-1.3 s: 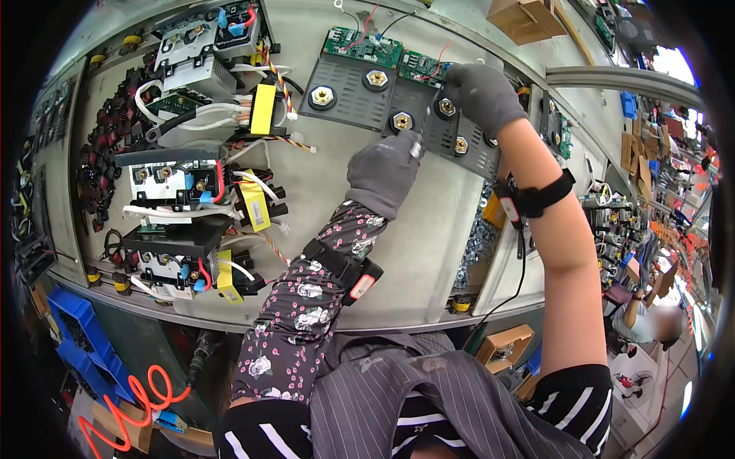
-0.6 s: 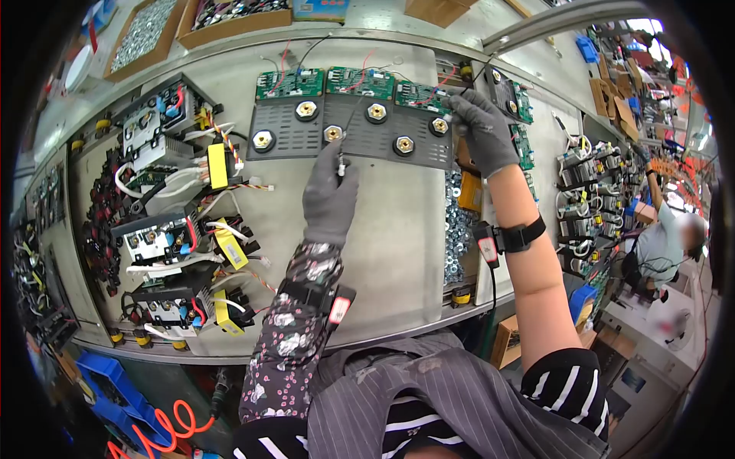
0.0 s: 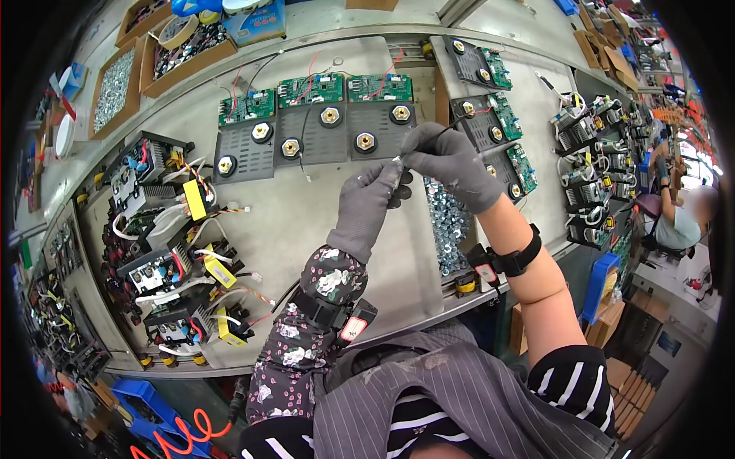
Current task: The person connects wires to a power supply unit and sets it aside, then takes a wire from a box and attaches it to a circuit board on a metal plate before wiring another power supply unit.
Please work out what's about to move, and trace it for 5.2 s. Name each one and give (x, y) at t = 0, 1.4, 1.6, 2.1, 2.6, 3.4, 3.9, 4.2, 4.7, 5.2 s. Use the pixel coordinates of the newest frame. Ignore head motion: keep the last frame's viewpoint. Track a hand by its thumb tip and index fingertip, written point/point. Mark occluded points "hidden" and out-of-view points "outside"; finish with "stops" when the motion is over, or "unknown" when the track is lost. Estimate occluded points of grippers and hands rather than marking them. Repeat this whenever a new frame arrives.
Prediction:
thin black wire with white connector: (432, 138) (438, 111) (428, 119) (422, 124) (408, 141) hidden hidden hidden hidden hidden
large gray conveyor tray: (289, 212) (289, 212) (289, 212) (289, 212) (289, 212) (262, 227) (196, 265) (165, 270) (152, 259) (129, 275)
large gray conveyor tray: (546, 149) (546, 149) (546, 149) (546, 149) (546, 149) (546, 149) (546, 149) (546, 149) (546, 149) (544, 177)
left hand: (397, 162)/(405, 167) (372, 146)/(385, 158) (373, 146)/(387, 157) (378, 156)/(394, 164) (251, 185)/(248, 174) (378, 301)/(373, 279) (307, 297)/(265, 281) (290, 297)/(240, 291) (251, 301)/(207, 297) (356, 242)/(353, 214)
right hand: (408, 160)/(403, 147) (395, 91)/(395, 89) (395, 95)/(395, 91) (396, 104)/(392, 96) (414, 162)/(404, 149) (401, 193)/(394, 189) (292, 248)/(288, 225) (336, 257)/(331, 240) (491, 233)/(488, 224) (512, 236)/(523, 224)

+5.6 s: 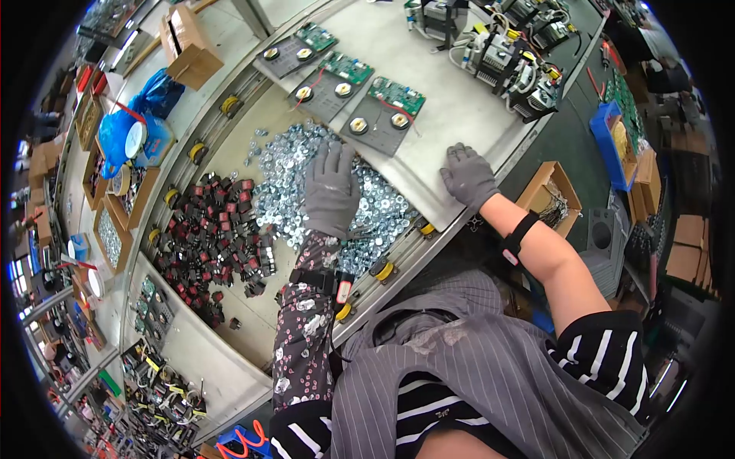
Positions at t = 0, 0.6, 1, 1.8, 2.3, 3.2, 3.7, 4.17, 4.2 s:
large gray conveyor tray: (446, 86) (401, 118) (343, 163) (264, 228) stops
power supply unit with heatsink and yellow transformer: (436, 16) (436, 16) (436, 16) (261, 170) (244, 185) (238, 160) (229, 164) (239, 170) (238, 171)
left hand: (351, 176)/(350, 145) (322, 208)/(321, 171) (291, 239)/(262, 221) (220, 196)/(271, 203) (202, 213)/(253, 207) (205, 189)/(193, 168) (180, 184)/(172, 184) (192, 167)/(191, 160) (193, 169)/(192, 162)
right hand: (446, 168)/(454, 147) (414, 217)/(419, 191) (376, 263)/(380, 245) (282, 98)/(295, 91) (251, 140)/(248, 139) (305, 135)/(297, 150) (201, 153)/(195, 146) (194, 160)/(193, 155) (193, 161)/(192, 156)

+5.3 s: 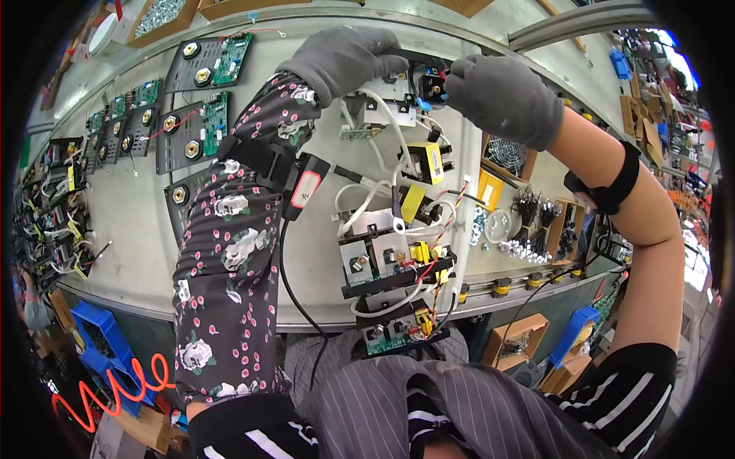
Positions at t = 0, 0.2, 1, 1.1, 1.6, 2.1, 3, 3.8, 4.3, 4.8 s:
right hand: (460, 99)/(460, 93) (455, 99)/(457, 95) (457, 97)/(457, 95) (452, 100)/(461, 90) (450, 94)/(460, 84) (465, 94)/(468, 93) (454, 95)/(463, 91) (448, 91)/(456, 91) (452, 98)/(458, 97) (447, 95)/(460, 91)

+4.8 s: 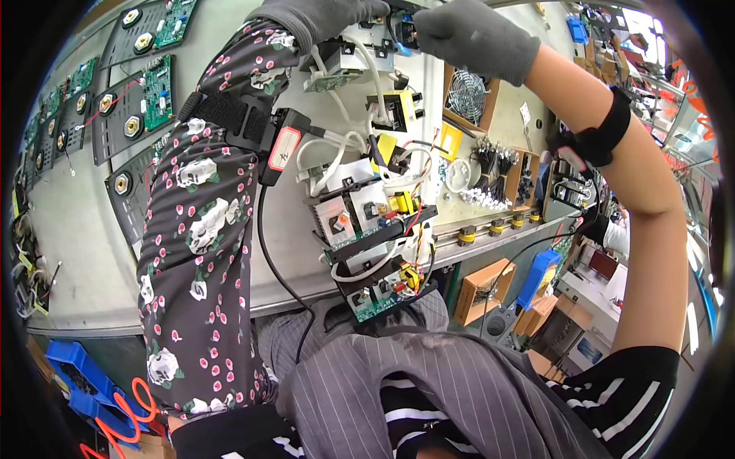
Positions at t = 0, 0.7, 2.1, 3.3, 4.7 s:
power supply unit with heatsink and yellow transformer: (362, 46) (377, 44) (361, 40) (362, 47) (392, 11)
left hand: (384, 7)/(363, 3) (385, 10)/(365, 2) (384, 7)/(375, 1) (379, 8)/(377, 4) (279, 147)/(275, 162)
right hand: (427, 41)/(441, 39) (415, 44)/(410, 29) (397, 5)/outside (414, 28)/(432, 43) (442, 8)/(439, 10)

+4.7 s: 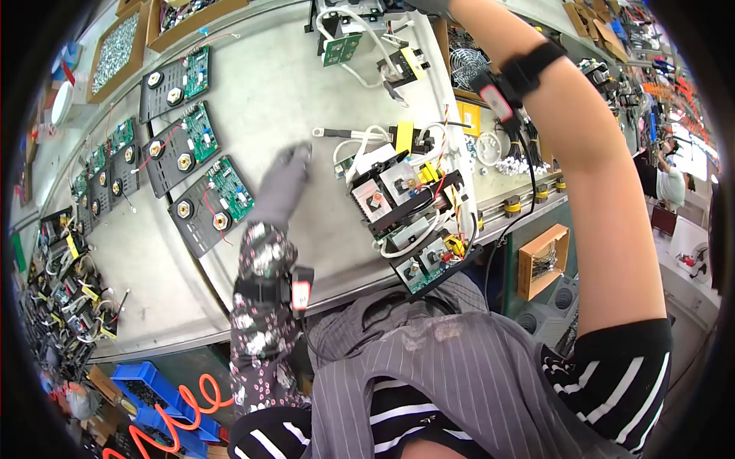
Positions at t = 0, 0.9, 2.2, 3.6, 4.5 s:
power supply unit with heatsink and yellow transformer: (358, 18) (371, 11) (371, 11) (369, 15) (355, 27)
power supply unit with heatsink and yellow transformer: (390, 193) (386, 187) (381, 164) (383, 149) (406, 110)
left hand: (310, 154)/(313, 169) (331, 159)/(363, 189) (369, 210)/(369, 184) (365, 158)/(346, 125) (391, 88)/(378, 74)
right hand: outside/(403, 1) (400, 138)/(401, 152) (476, 167)/(463, 154) (465, 92)/(460, 64) (426, 98)/(426, 85)

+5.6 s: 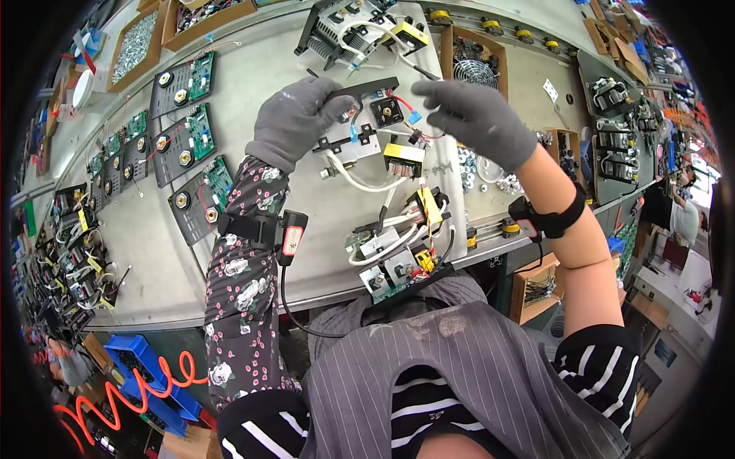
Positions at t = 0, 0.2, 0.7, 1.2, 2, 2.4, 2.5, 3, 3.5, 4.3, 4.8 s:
right hand: (430, 115)/(416, 91) (414, 124)/(400, 105) (393, 105)/(396, 100) (400, 104)/(406, 96) (404, 125)/(408, 118) (368, 128)/(347, 124) (376, 118)/(362, 113) (376, 90)/(368, 105) (377, 92)/(376, 86) (391, 96)/(412, 111) (386, 99)/(405, 112)

